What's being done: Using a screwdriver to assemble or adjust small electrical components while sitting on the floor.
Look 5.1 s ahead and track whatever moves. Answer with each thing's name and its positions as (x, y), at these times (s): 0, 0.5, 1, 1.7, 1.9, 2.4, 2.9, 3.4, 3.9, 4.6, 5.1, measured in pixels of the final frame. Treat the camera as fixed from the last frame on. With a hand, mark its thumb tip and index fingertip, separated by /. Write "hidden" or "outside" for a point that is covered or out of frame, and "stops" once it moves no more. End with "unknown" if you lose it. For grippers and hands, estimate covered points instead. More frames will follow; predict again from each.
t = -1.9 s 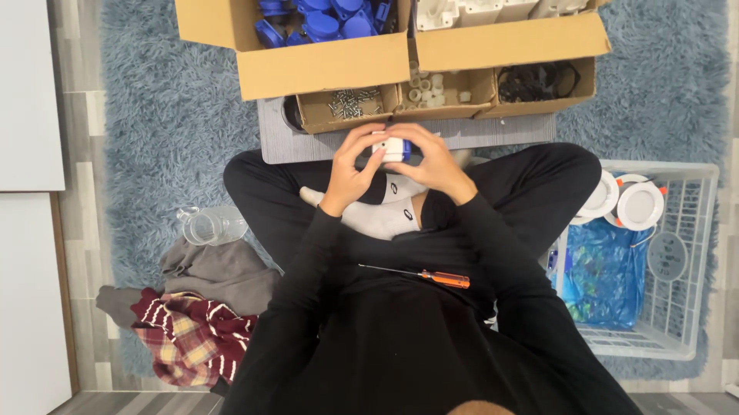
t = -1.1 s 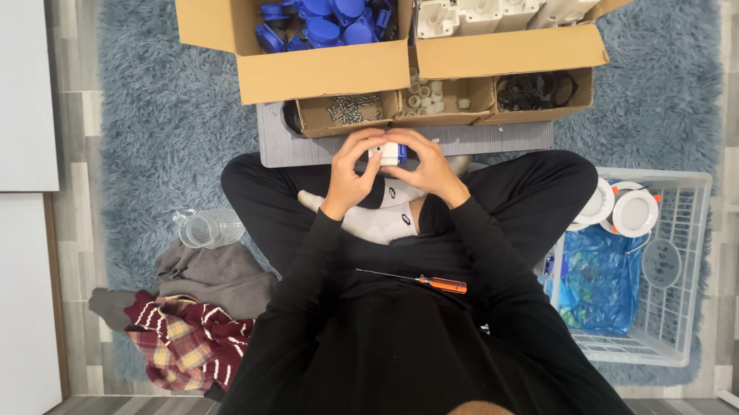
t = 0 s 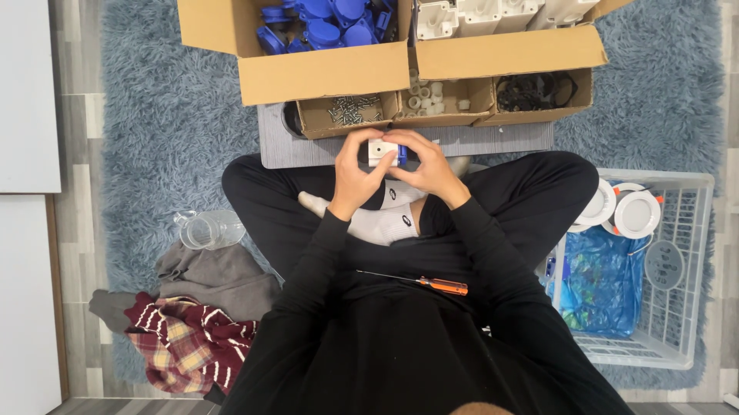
orange-handled screwdriver: (418, 280) (418, 280) (418, 280) (418, 280) (418, 280) (418, 280) (413, 283) (471, 186) (470, 174) stops
left hand: (393, 152)/(376, 142) (396, 146)/(372, 149) (391, 146)/(383, 142) (422, 157)/(416, 148) (403, 164)/(395, 148) (399, 161)/(391, 152) (401, 163)/(391, 151) (400, 170)/(393, 150) (400, 172)/(396, 143) stops
right hand: (384, 168)/(385, 139) (384, 168)/(384, 139) (383, 168)/(385, 142) (386, 167)/(389, 141) (384, 167)/(383, 137) (426, 223)/(423, 215) (435, 291)/(432, 282) (509, 190)/(504, 180) (507, 174)/(501, 168) (507, 172)/(500, 166) (494, 182)/(498, 171)

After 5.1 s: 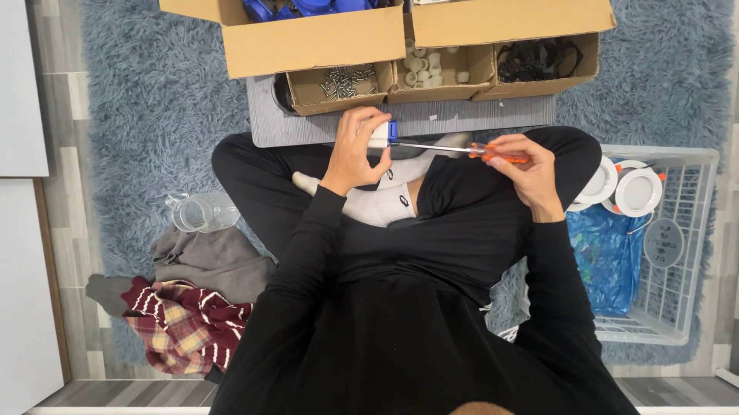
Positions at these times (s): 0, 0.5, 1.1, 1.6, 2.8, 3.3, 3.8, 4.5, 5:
right hand: (491, 157)/(495, 145) (494, 152)/(497, 136) (493, 155)/(502, 136) (498, 150)/(503, 134) (500, 147)/(498, 137) (501, 144)/(496, 138) (503, 142)/(495, 138) (500, 146)/(503, 132) (504, 140)/(502, 133)

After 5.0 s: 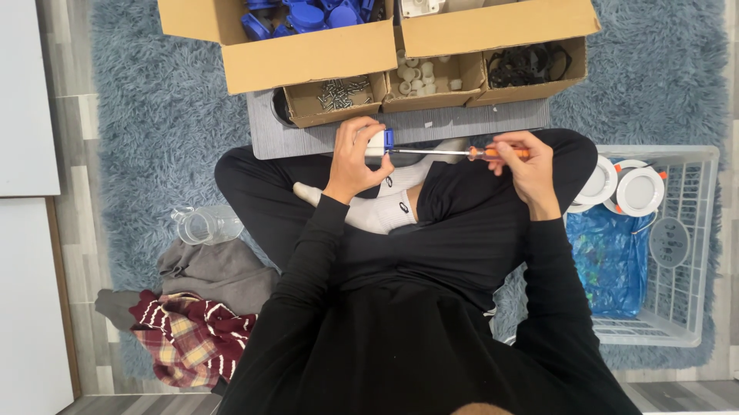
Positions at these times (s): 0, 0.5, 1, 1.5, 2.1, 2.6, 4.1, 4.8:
orange-handled screwdriver: (464, 152) (466, 153) (467, 153) (468, 152) (469, 153) (471, 153) (484, 144) (483, 138)
left hand: (387, 153)/(384, 125) (388, 152)/(384, 124) (394, 149)/(385, 122) (390, 150)/(388, 122) (393, 147)/(388, 119) (393, 147)/(393, 144) (335, 105)/(344, 100) (384, 148)/(391, 117)
right hand: (500, 142)/(497, 136) (505, 138)/(494, 138) (500, 153)/(500, 147) (501, 152)/(501, 147) (499, 155)/(501, 148) (501, 154)/(503, 147) (522, 152)/(521, 142) (535, 139)/(527, 132)

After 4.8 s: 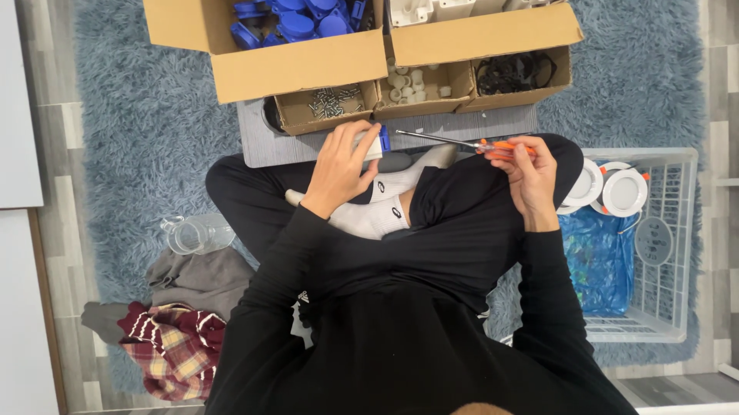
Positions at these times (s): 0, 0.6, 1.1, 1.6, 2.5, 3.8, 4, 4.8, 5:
orange-handled screwdriver: (471, 144) (463, 152) (459, 155) (456, 156) stops
left hand: (374, 155)/(381, 125) (376, 163)/(388, 148) (386, 155)/(383, 152) (386, 155)/(383, 146) stops
right hand: (522, 145)/(514, 139) (510, 148)/(503, 143) (505, 148)/(498, 144) (493, 152)/(487, 143) (490, 154)/(487, 146) (484, 163)/(492, 138) (490, 153)/(482, 143) (481, 159)/(484, 141) (492, 144)/(477, 143)

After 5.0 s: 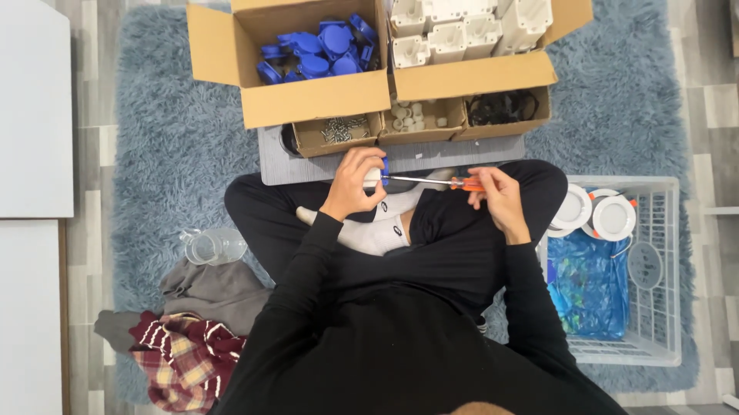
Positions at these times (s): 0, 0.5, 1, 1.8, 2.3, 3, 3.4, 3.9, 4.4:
right hand: (482, 171)/(470, 170) (479, 171)/(470, 168) (479, 175)/(470, 171) (484, 185)/(486, 174) (478, 179)/(477, 171) (468, 184)/(467, 173) (477, 170)/(467, 169) (482, 169)/(473, 177) (481, 179)/(476, 174)

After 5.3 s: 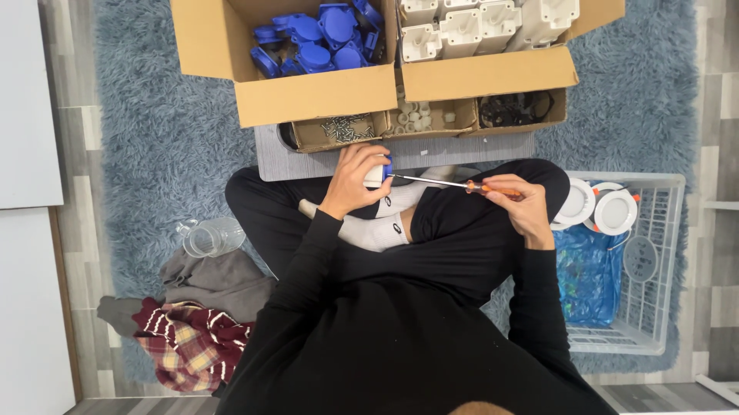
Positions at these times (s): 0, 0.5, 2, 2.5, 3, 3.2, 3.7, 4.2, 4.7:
right hand: (487, 192)/(490, 181) (495, 190)/(497, 178) (505, 182)/(498, 173) (506, 182)/(500, 174) (500, 180)/(494, 172) (500, 178)/(492, 172) (492, 180)/(487, 173) (488, 187)/(487, 173) (489, 180)/(485, 171)

